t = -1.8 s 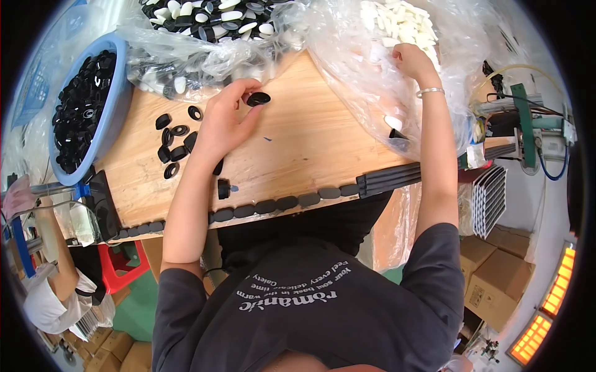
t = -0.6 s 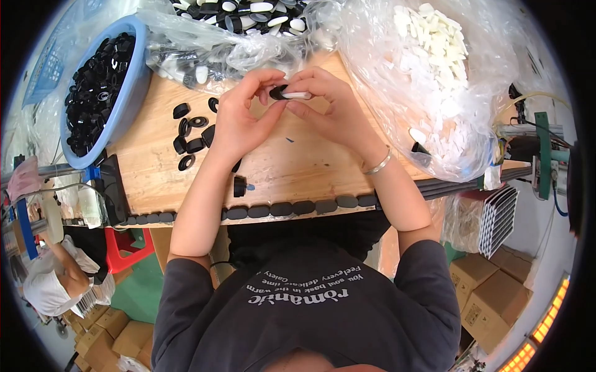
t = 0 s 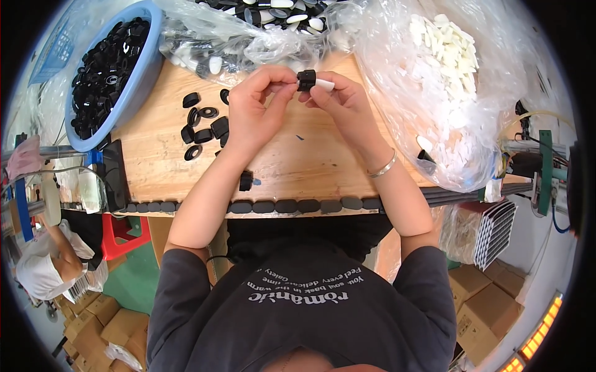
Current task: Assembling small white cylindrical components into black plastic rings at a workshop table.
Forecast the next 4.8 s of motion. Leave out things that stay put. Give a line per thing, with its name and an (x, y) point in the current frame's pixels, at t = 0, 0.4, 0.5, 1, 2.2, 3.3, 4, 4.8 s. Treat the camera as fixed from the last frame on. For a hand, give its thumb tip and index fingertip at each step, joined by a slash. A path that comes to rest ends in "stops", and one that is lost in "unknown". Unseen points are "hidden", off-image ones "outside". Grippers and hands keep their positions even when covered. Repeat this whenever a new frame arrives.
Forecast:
black oval plastic ring: (306, 80) (313, 75) (312, 74) (310, 86) (311, 94) (307, 94) (309, 91) (298, 83)
white tapered insert: (319, 84) (310, 75) (308, 75) (309, 87) (307, 93) (303, 95) (301, 92) (298, 83)
left hand: (291, 89)/(294, 80) (288, 83)/(287, 81) (287, 83)/(286, 77) (293, 89)/(297, 84) (297, 101)/(302, 92) (288, 98)/(295, 91) (295, 99)/(300, 83) (301, 101)/(293, 63)
right hand: (313, 90)/(302, 77) (309, 88)/(321, 68) (311, 87)/(330, 64) (309, 97)/(321, 83) (309, 102)/(316, 93) (306, 106)/(313, 99) (308, 103)/(312, 93) (411, 72)/(411, 63)

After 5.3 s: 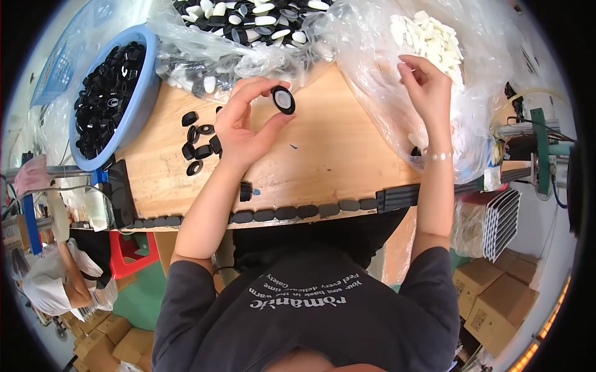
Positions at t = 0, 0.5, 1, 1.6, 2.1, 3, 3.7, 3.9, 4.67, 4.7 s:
black oval plastic ring: (283, 100) (294, 100) (295, 100) (293, 101) (296, 102) (269, 92) (293, 99) (287, 99) (303, 107) (301, 106)
white tapered insert: (283, 100) (296, 100) (295, 101) (294, 101) (284, 98) (268, 92) (290, 101) (284, 101) (295, 111) (294, 110)
left hand: (292, 115)/(280, 83) (293, 110)/(290, 88) (294, 110)/(292, 87) (290, 110)/(286, 86) (294, 112)/(294, 88) (276, 104)/(266, 79) (293, 113)/(291, 87) (289, 113)/(286, 88) (302, 118)/(301, 93) (301, 118)/(300, 93)
right hand: (399, 68)/(399, 64) (315, 100)/(315, 98) (305, 104)/(311, 98) (303, 98)/(296, 85) (296, 103)/(288, 95) (433, 87)/(428, 81) (440, 84)/(439, 80) (431, 123)/(430, 120) (316, 103)/(319, 104) (314, 103)/(318, 104)

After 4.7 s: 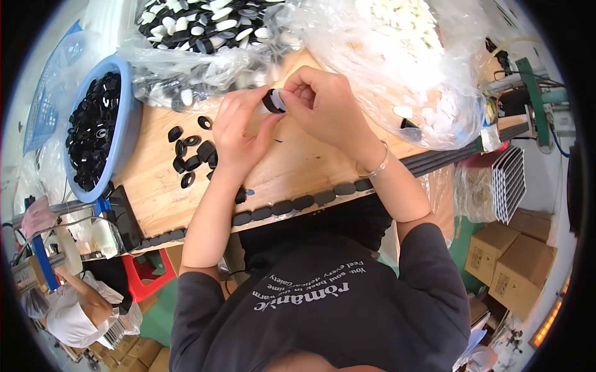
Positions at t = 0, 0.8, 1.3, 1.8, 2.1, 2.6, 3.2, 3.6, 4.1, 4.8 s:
black oval plastic ring: (273, 100) (271, 103) (283, 78) (278, 82) hidden hidden hidden hidden hidden hidden
white tapered insert: (266, 106) (265, 93) (264, 85) (268, 96) hidden hidden hidden hidden hidden hidden
black oval plastic ring: (205, 123) (205, 123) (205, 123) (202, 122) (201, 121) (247, 112) (252, 100) (254, 102) (268, 85) (265, 94)
white tapered insert: hidden hidden hidden hidden hidden (390, 32) (290, 58) (265, 97) (279, 83) (278, 92)
left hand: (276, 112)/(268, 88) (271, 114)/(264, 90) (261, 98)/(249, 78) (235, 93)/(238, 96) (210, 116)/(195, 115) (243, 121)/(239, 117) (256, 109)/(248, 83) (260, 111)/(252, 84) (256, 104)/(250, 85) (259, 106)/(257, 101)
right hand: (284, 95)/(288, 95) (271, 100)/(270, 101) (278, 87)/(276, 81) (273, 71)/(275, 68) outside (394, 35)/(387, 26) (309, 54)/(306, 43) (271, 100)/(263, 92) (277, 96)/(269, 84) (274, 102)/(262, 94)

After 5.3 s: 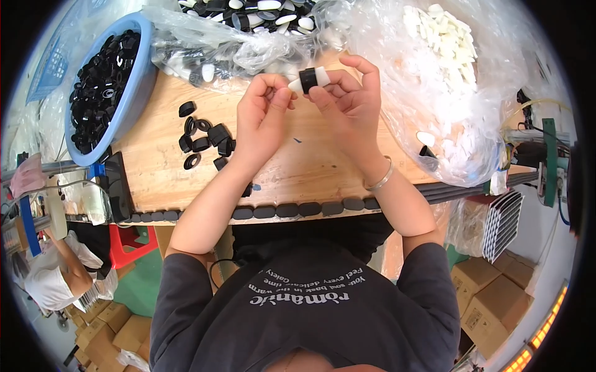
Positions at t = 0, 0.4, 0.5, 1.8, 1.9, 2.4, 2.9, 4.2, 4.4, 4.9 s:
black oval plastic ring: (308, 80) (302, 83) (300, 85) (300, 95) (298, 94) (300, 92) (302, 91) (306, 88) (302, 90) (291, 86)
white tapered insert: (308, 80) (299, 84) (298, 86) (297, 95) (295, 94) (296, 92) (297, 91) (302, 87) (302, 91) (291, 86)
left hand: (292, 92)/(291, 88) (283, 93)/(285, 87) (287, 95)/(290, 89) (291, 105)/(295, 100) (291, 104)/(294, 99) (295, 107)/(298, 97) (294, 103)/(295, 90) (294, 101)/(292, 80) (291, 106)/(290, 73) (294, 101)/(287, 72)
right hand: (313, 92)/(337, 61) (309, 97)/(322, 74) (307, 99)/(319, 76) (306, 106)/(305, 94) (305, 106)/(304, 94) (306, 103)/(306, 92) (306, 104)/(308, 91) (308, 101)/(313, 87) (302, 106)/(312, 90) (417, 61)/(411, 56)

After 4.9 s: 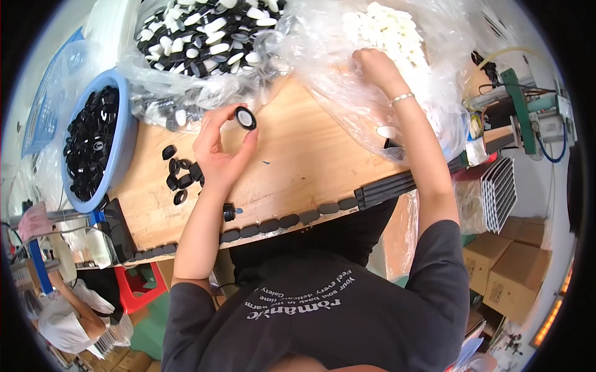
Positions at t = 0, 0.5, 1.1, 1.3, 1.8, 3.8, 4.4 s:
left hand: (251, 130)/(239, 107) (252, 128)/(237, 110) (255, 131)/(241, 113) (249, 130)/(233, 113) (246, 132)/(227, 114) (252, 124)/(244, 103) (246, 130)/(236, 107)
right hand: (363, 63)/(357, 60) (323, 67)/(326, 50) (252, 119)/(255, 116) (253, 126)/(249, 119) (248, 134)/(241, 117) (331, 13)/(323, 1) (330, 51)/(323, 37)

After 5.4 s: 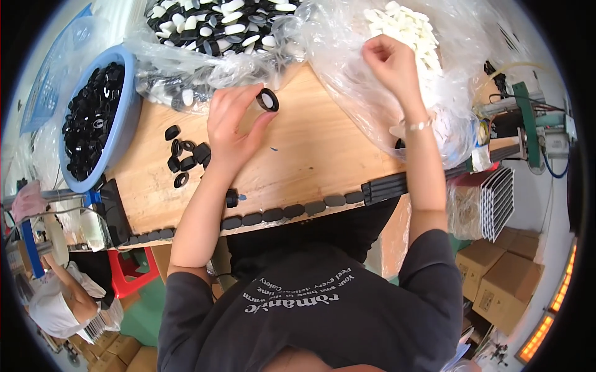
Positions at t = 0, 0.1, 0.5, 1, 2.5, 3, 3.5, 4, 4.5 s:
black oval plastic ring: (267, 100) (271, 100) (285, 111) (285, 112) (263, 28) hidden hidden hidden hidden
white tapered insert: (266, 100) (270, 101) hidden hidden (248, 39) hidden hidden hidden hidden
black oval plastic ring: (201, 153) (201, 153) (201, 153) (201, 153) (201, 153) (214, 143) (246, 127) (263, 125) (252, 98)
white tapered insert: hidden hidden hidden hidden hidden hidden hidden (383, 33) (290, 75)
thin translucent oval cover: (365, 51) (315, 89) (289, 110) (288, 108) hidden hidden hidden hidden hidden
left hand: (268, 110)/(260, 88) (272, 112)/(265, 88) (279, 120)/(281, 98) (281, 122)/(282, 99) (224, 100)/(211, 100) (214, 152)/(209, 137) (247, 132)/(255, 120) (259, 129)/(268, 114) (256, 108)/(253, 83)
right hand: (363, 52)/(362, 51) (319, 87)/(320, 87) (292, 111)/(302, 115) (283, 112)/(278, 111) (270, 29)/(272, 32) (400, 60)/(403, 53) (380, 34)/(391, 32) (378, 38)/(384, 32) (297, 70)/(294, 62)

